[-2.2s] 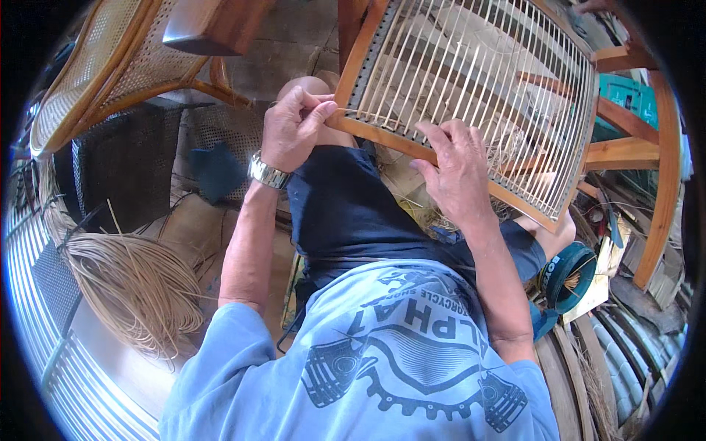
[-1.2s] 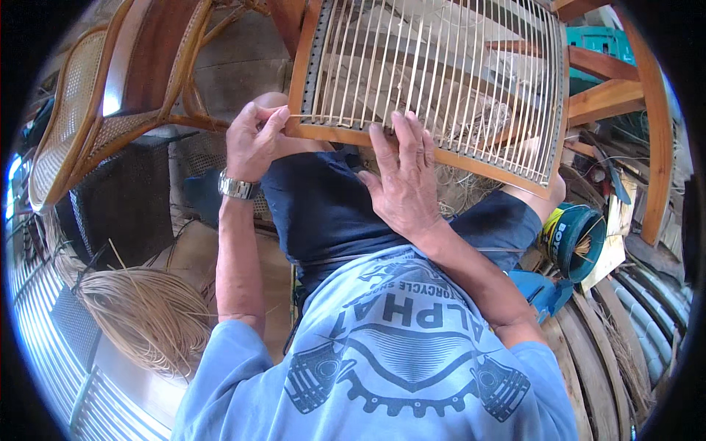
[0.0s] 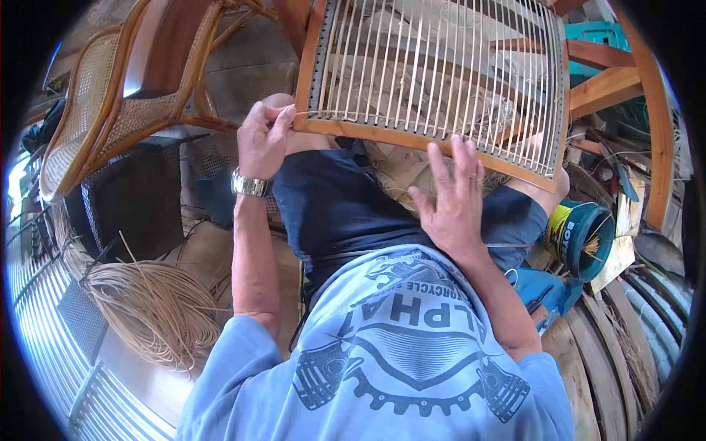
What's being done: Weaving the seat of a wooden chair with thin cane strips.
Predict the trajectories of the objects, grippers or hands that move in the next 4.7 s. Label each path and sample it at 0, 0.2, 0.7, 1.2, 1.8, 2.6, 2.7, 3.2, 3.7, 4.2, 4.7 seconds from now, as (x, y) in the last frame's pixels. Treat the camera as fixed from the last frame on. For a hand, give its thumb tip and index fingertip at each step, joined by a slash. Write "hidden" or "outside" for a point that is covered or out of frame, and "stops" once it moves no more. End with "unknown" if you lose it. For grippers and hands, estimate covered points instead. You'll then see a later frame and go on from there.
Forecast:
thin pale cane strip: (381, 119) (403, 124) (411, 124) (408, 123) (404, 124) (405, 137) (412, 138) (413, 131) (444, 134) (445, 133) (400, 124)
left hand: (294, 107)/(287, 116) (289, 106)/(280, 118) (279, 103)/(272, 118) (279, 102)/(270, 115) (270, 109)/(263, 119) (269, 113)/(265, 121) (277, 110)/(273, 117) (286, 107)/(271, 109) (433, 130)/(433, 123) (431, 132)/(433, 127) (318, 123)/(309, 127)
right hand: (413, 189)/(431, 145) (438, 187)/(468, 148) (472, 186)/(503, 159) (474, 184)/(499, 158) (462, 182)/(489, 152) (545, 177)/(548, 170) (550, 181)/(552, 175) (554, 176)/(561, 164) (462, 149)/(463, 135) (458, 144)/(459, 135) (485, 172)/(486, 163)

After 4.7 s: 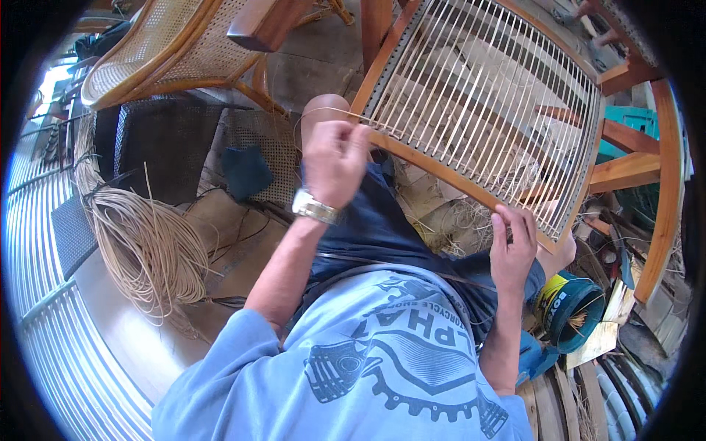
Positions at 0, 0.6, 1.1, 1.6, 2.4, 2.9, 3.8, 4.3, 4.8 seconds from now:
thin pale cane strip: (436, 153) (437, 150) (448, 153) (524, 210) stops
long dark flexible weaving strip: (403, 265) (403, 265) (403, 265) (432, 274) (481, 257) (476, 254) (472, 230) stops
left hand: (366, 130)/(355, 131) (353, 105)/(346, 115) (299, 101)/(298, 117) (345, 170)/(345, 169) (375, 231)/(365, 236) (476, 260)/(469, 255) (319, 181)/(304, 186) (308, 175)/(296, 181) (295, 164)/(283, 169)
right hand: (498, 217)/(501, 210) (460, 262)/(464, 254) (488, 268)/(492, 261) (462, 295)/(466, 282) (556, 304)/(557, 300) (506, 286)/(514, 266) (567, 296)/(563, 294) (572, 297)/(569, 298) (573, 300)/(571, 304)

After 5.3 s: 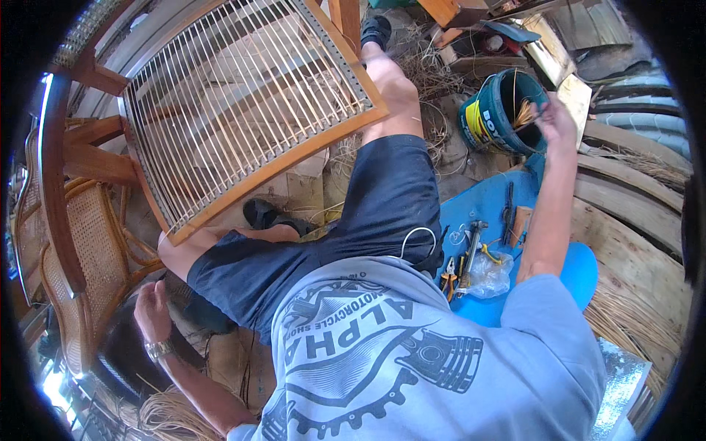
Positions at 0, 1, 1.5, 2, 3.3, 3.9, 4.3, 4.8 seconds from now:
long dark flexible weaving strip: (331, 165) (351, 136) (341, 141) (337, 143) (346, 141) (362, 51) (370, 73) (365, 70)
left hand: (158, 284)/(156, 288) (281, 207)/(283, 224) (269, 211)/(270, 229) (258, 222)/(263, 238) (313, 154)/(307, 160) (335, 87)/(330, 95) (326, 89)/(320, 97) (345, 82)/(335, 99)
right hand: (550, 92)/(548, 91) (437, 70)/(436, 71) (432, 75)/(430, 75) (438, 68)/(437, 71) (379, 132)/(372, 128) (391, 51)/(393, 52) (397, 74)/(395, 70) (391, 70)/(390, 68)

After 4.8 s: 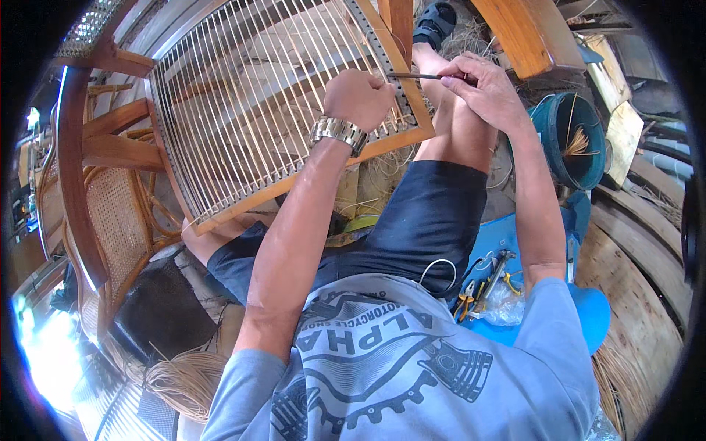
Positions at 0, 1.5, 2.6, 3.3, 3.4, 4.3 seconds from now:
left hand: (393, 88)/(381, 103) (388, 89)/(380, 87) (385, 88)/(385, 99) (381, 88)/(370, 91) (381, 89)/(373, 97) (373, 89)/(364, 89)

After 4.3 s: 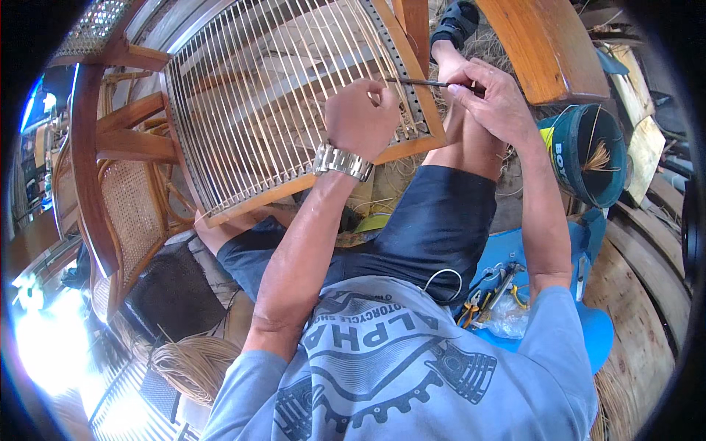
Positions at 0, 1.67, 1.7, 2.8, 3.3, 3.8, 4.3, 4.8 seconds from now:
wooden armchair with partly caned seat: (289, 101) (289, 101) (289, 101) (289, 101) (289, 101) (289, 101) (275, 105) (269, 103)
long dark flexible weaving strip: (421, 82) (419, 89) (420, 88) (423, 90) (418, 82) (425, 83) (405, 93) (403, 91)
left hand: (387, 92)/(379, 90) (364, 109)/(357, 112) (358, 109)/(352, 112) (308, 142)/(298, 138) (201, 242)/(231, 233) (190, 222)/(212, 195) (171, 211)/(193, 187) (320, 174)/(321, 172)
right hand: (457, 88)/(457, 85) (449, 95)/(446, 87) (450, 95)/(446, 87) (467, 96)/(468, 92) (454, 84)/(452, 82) (458, 88)/(456, 88) (436, 99)/(437, 97) (433, 100)/(435, 100)

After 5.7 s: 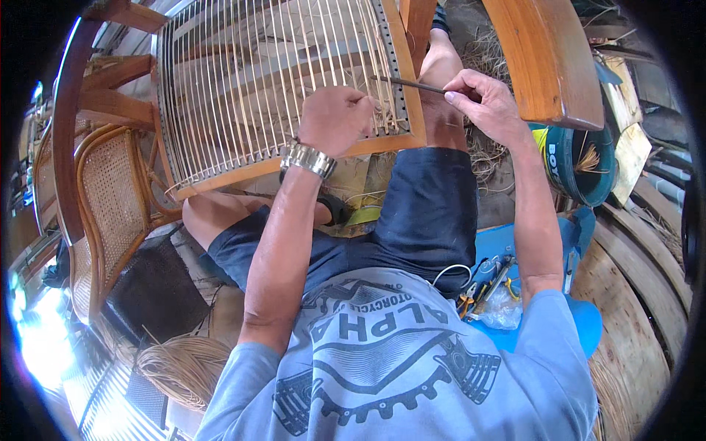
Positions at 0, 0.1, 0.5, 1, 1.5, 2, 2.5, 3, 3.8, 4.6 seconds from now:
left hand: (367, 99)/(369, 114) (367, 101)/(368, 117) (368, 112)/(366, 116) (371, 106)/(367, 112) (376, 103)/(367, 112) (371, 102)/(366, 117) (368, 104)/(364, 120) (368, 103)/(363, 114) (373, 105)/(362, 109) (372, 102)/(366, 99)

